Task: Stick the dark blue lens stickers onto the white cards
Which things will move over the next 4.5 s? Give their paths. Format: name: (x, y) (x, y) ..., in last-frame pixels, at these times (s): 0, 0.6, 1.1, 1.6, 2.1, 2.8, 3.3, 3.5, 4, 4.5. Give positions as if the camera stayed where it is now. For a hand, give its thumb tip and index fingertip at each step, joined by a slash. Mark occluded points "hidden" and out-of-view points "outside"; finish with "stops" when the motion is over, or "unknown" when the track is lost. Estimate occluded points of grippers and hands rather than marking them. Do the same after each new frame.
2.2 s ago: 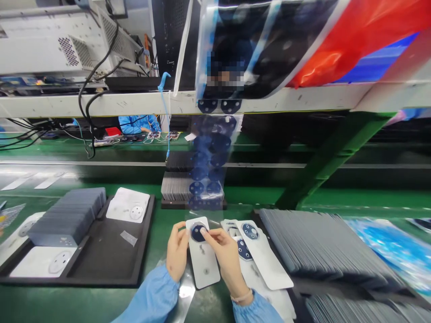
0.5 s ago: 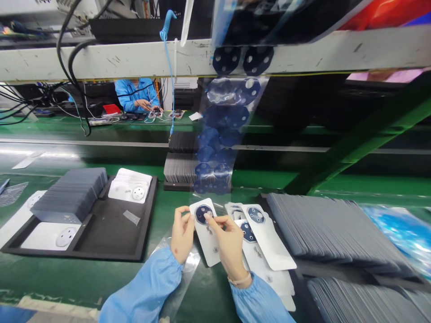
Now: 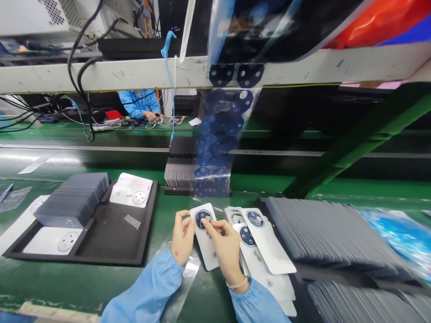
white card: (207, 239) (205, 237) (205, 238) (206, 238) (205, 239) (206, 237) (209, 243) (206, 236) (265, 229) (272, 235)
dark blue lens sticker: (203, 219) (202, 217) (202, 219) (202, 219) (202, 219) (203, 219) (206, 223) (203, 217) (264, 208) (261, 214)
left hand: (196, 217)/(190, 216) (193, 214)/(188, 214) (194, 216)/(189, 215) (194, 216)/(189, 215) (198, 218)/(190, 217) (199, 219)/(187, 216) (206, 226)/(193, 217) (200, 218)/(189, 211) (161, 199)/(159, 193) (132, 196)/(133, 180)
right hand: (204, 220)/(208, 227) (205, 220)/(210, 226) (205, 220)/(208, 226) (204, 220)/(209, 226) (205, 220)/(209, 227) (205, 218)/(216, 211) (208, 215)/(212, 227) (208, 220)/(209, 209) (251, 222)/(257, 206) (247, 220)/(253, 206)

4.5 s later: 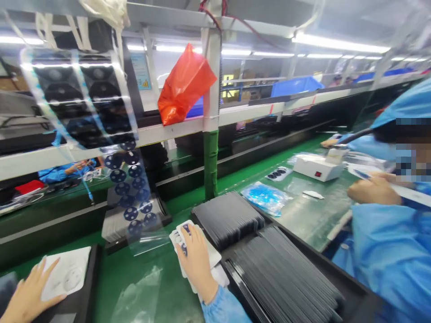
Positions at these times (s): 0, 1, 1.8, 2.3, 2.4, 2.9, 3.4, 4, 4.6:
white card: (67, 273) (80, 267) (131, 256) (128, 263) (128, 262) (116, 267) (137, 274) (144, 277) (145, 277)
dark blue lens sticker: hidden hidden (136, 228) (132, 239) (133, 241) (136, 262) (145, 255) (144, 258) (145, 259)
left hand: (68, 284)/(69, 261) (70, 262)/(71, 249) (135, 238)/(139, 238) (129, 247)/(134, 245) (130, 248)/(135, 247) (115, 256)/(120, 250) (132, 260)/(129, 251) (134, 268)/(136, 261) (138, 269)/(136, 262)
right hand: (181, 242)/(182, 227) (157, 240)/(158, 225) (141, 235)/(134, 220) (145, 247)/(132, 247) (146, 253)/(132, 251) (142, 261)/(142, 247) (147, 255)/(153, 254) (145, 261)/(153, 264) (145, 261)/(153, 263)

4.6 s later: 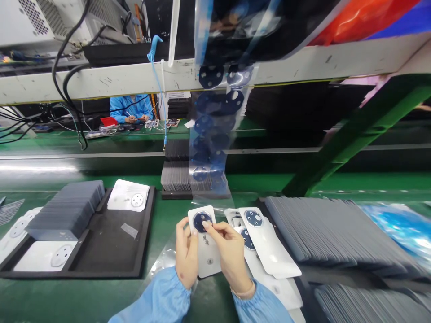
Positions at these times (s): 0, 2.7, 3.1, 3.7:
white card: (205, 242) (201, 226) (271, 245) (262, 247)
dark blue lens sticker: (202, 222) (200, 217) (254, 222) hidden
right hand: (205, 225)/(210, 230) (185, 239)/(196, 209) (244, 246)/(238, 214) (233, 219)/(237, 204)

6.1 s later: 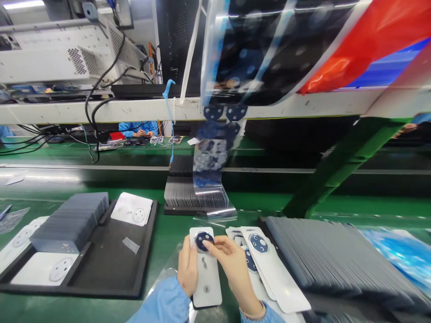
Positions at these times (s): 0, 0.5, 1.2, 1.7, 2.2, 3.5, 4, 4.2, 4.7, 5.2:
white card: (205, 268) (206, 268) (206, 267) (207, 267) (206, 268) (247, 249) (274, 275) stops
dark blue lens sticker: (204, 241) (205, 244) (205, 243) (205, 243) (204, 243) (243, 228) (257, 247) stops
white card: (132, 209) (132, 209) (132, 209) (132, 209) (132, 209) (132, 209) (132, 209) (131, 211) (123, 224) (126, 299)
roll of lens sticker film: (222, 121) (222, 121) (222, 121) (222, 121) (222, 121) (222, 121) (222, 121) (222, 121) (225, 113) (206, 131)
left hand: (195, 241)/(199, 234) (196, 242)/(201, 231) (196, 242)/(201, 232) (196, 242)/(200, 232) (199, 245)/(201, 234) (178, 216)/(185, 214) (137, 223)/(138, 205) (138, 221)/(137, 208) (111, 205)/(117, 208) (136, 255)/(139, 264)
right hand: (205, 243)/(211, 243) (207, 243)/(211, 244) (207, 243)/(211, 245) (206, 243)/(210, 245) (204, 243)/(210, 246) (234, 250)/(260, 226) (248, 247)/(253, 233) (229, 199)/(241, 186) (214, 205)/(216, 214) (193, 287)/(199, 300)

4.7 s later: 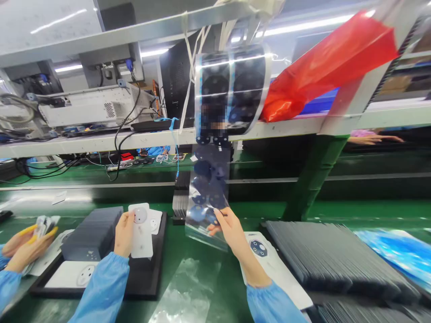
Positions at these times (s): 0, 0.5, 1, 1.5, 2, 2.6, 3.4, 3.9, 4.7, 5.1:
white card: (141, 231) (147, 292) (183, 303) (194, 281) (190, 270) (187, 260) (210, 271) (207, 274) (207, 273) (208, 268)
dark blue lens sticker: hidden hidden hidden (216, 249) (206, 242) (212, 255) (207, 250) (207, 253) (207, 251) (205, 248)
roll of lens sticker film: (214, 142) (204, 153) (215, 149) (217, 146) (216, 144) (215, 153) stops
left hand: (133, 212)/(136, 216) (155, 252)/(156, 262) (192, 273)/(198, 286) (201, 255)/(207, 255) unknown
right hand: (215, 208)/(218, 217) (203, 281)/(209, 296) (215, 255)/(226, 234) (210, 248)/(206, 243) (213, 252)/(208, 256) (214, 248)/(216, 257) (210, 246)/(213, 251) (209, 248)/(212, 252) (209, 248)/(212, 252) (208, 248)/(220, 228)

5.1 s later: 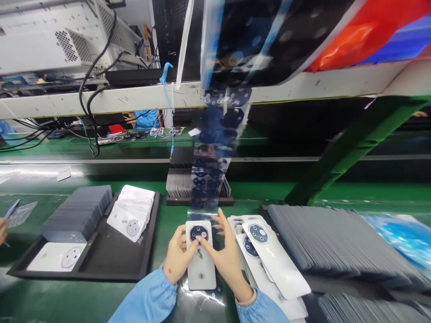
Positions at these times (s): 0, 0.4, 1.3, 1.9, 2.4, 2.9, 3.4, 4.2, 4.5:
white card: (201, 256) (204, 265) (265, 252) (274, 259) stops
dark blue lens sticker: (199, 234) (204, 240) (254, 232) stops
white card: hidden hidden (132, 234) (124, 230) (122, 233) (126, 227) (136, 241) (198, 267) (194, 271)
dark blue lens sticker: hidden hidden (213, 286) (213, 286) (213, 293) (212, 299) (203, 276) (191, 243) (191, 245)
roll of lens sticker film: (224, 117) (224, 117) (224, 117) (217, 128) (216, 126) (218, 124) stops
gray-backed card: hidden hidden hidden hidden hidden (98, 233) (106, 230) (120, 225) (120, 225)
left hand: (202, 239)/(195, 231) (208, 245)/(200, 235) (140, 244)/(146, 216) (133, 232)/(137, 218) (128, 246)/(127, 223) (127, 223)/(128, 223) (108, 218)/(111, 216) (186, 231)/(193, 231) (188, 232)/(194, 234)
right hand: (202, 234)/(217, 212) (210, 229)/(205, 233) (261, 222)/(259, 213) (209, 305)/(203, 261) (215, 287)/(211, 289) (212, 287)/(213, 297) outside/(221, 318) (191, 238)/(200, 241) (191, 240)/(201, 244)

